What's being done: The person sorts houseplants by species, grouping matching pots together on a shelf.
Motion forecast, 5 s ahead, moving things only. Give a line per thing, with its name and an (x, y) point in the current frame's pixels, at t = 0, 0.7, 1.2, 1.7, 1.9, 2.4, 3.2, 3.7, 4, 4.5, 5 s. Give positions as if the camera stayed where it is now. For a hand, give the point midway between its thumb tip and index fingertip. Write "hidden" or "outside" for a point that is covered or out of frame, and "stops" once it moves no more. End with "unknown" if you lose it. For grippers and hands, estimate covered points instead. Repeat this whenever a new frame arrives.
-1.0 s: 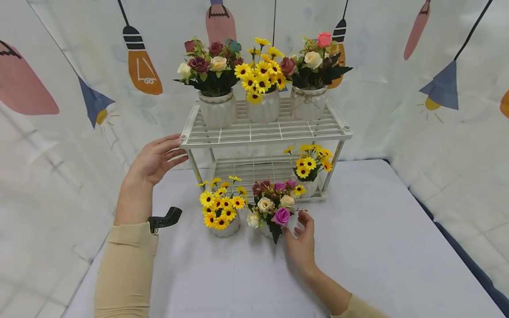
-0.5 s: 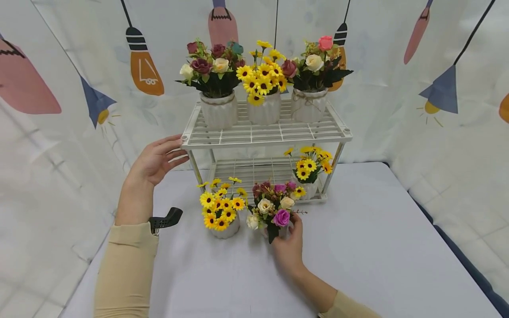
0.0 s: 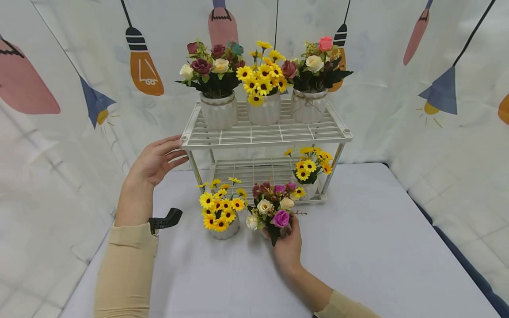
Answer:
white pot of purple and cream roses: (272, 212) (279, 204) (273, 184) (271, 175) stops
right hand: (266, 222) (270, 213) (265, 191) (265, 181) (262, 182) (265, 191) (239, 216) (218, 221) (217, 218) (213, 218) (218, 218)

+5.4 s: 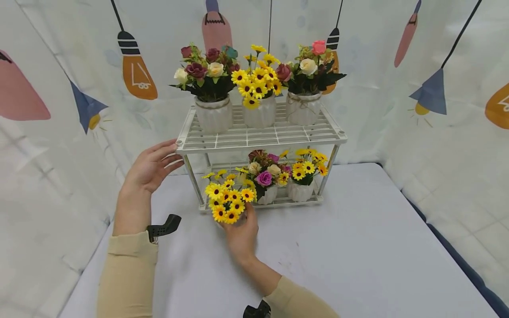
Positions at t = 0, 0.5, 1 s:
white pot of yellow sunflowers: (230, 201) (230, 188) (228, 180)
right hand: (218, 209) (222, 198) (216, 189)

